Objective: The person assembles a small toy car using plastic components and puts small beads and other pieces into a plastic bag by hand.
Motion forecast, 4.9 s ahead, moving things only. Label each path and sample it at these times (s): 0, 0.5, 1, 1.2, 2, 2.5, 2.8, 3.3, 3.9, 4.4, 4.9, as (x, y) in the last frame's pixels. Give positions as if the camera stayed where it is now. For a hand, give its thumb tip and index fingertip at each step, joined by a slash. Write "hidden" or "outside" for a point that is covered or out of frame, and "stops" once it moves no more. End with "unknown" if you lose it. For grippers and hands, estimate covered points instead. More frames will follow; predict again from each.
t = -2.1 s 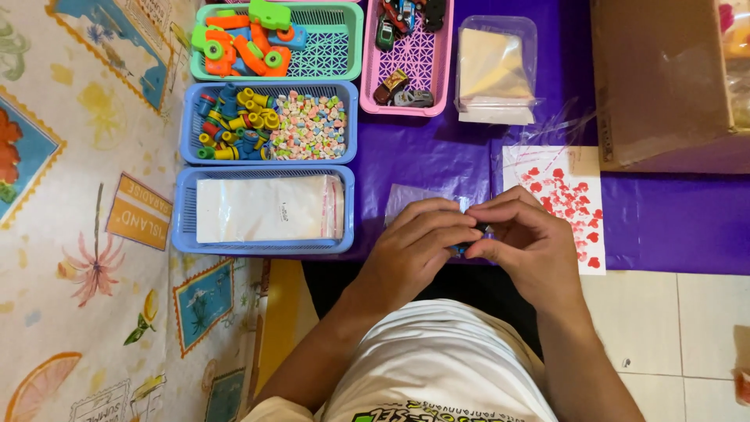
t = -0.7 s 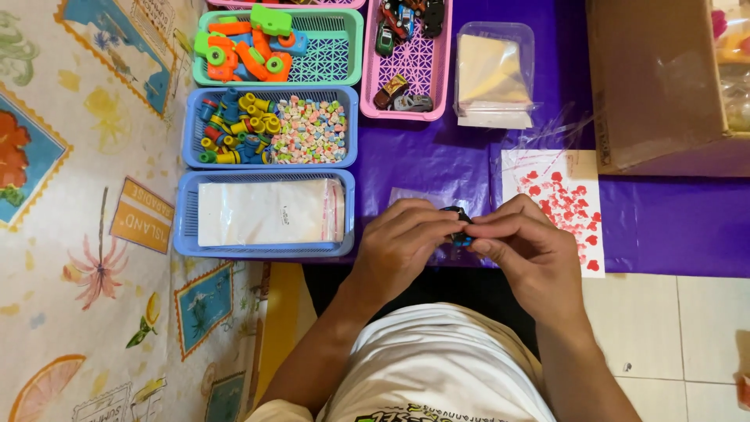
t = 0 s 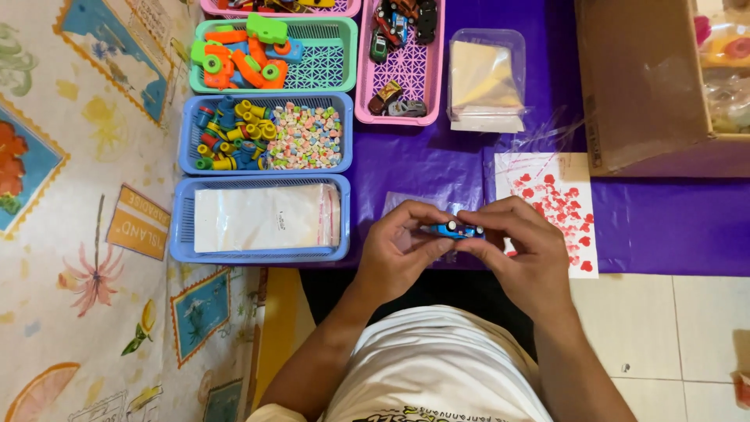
blue toy car: (455, 231) (464, 229) (456, 232) (452, 228) (460, 228) (462, 240) (474, 228) (464, 232) stops
left hand: (452, 240)/(447, 216) (454, 234)/(458, 223) (444, 232)/(441, 214) (437, 232)/(434, 216) (455, 231)/(450, 214) (452, 233)/(457, 223) (465, 244)/(466, 210) (450, 229)/(460, 210) (451, 240)/(453, 220) (454, 241)/(452, 206) (455, 243)/(451, 208)
right hand: (453, 243)/(462, 211) (462, 235)/(466, 204) (466, 246)/(466, 213) (477, 233)/(463, 211) (478, 230)/(471, 215) (469, 244)/(466, 209) (494, 221)/(491, 208) (491, 236)/(482, 220) (488, 231)/(481, 215) (490, 225)/(482, 215) (493, 222)/(480, 214)

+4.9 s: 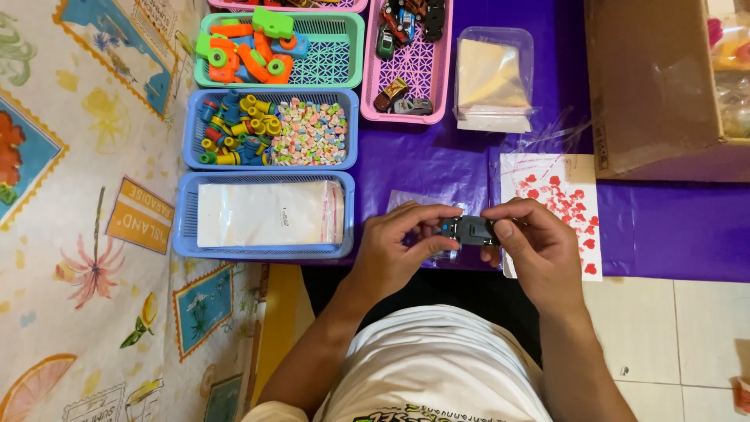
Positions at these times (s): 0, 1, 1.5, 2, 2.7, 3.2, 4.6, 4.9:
blue toy car: (470, 230) (467, 222) (462, 221) (464, 225) (453, 221) (455, 222) (482, 216) (474, 218)
left hand: (461, 243)/(458, 208) (450, 228)/(453, 197) (439, 218)/(443, 196) (448, 221)/(451, 200) (451, 218)/(440, 196) (430, 200)/(440, 199) (441, 242)/(440, 222) (440, 236)/(439, 223)
right hand: (499, 223)/(486, 215) (483, 235)/(484, 198) (485, 237)/(482, 201) (490, 221)/(475, 212) (472, 229)/(468, 214) (478, 228)/(472, 216) (485, 234)/(498, 216) (471, 233)/(483, 217)

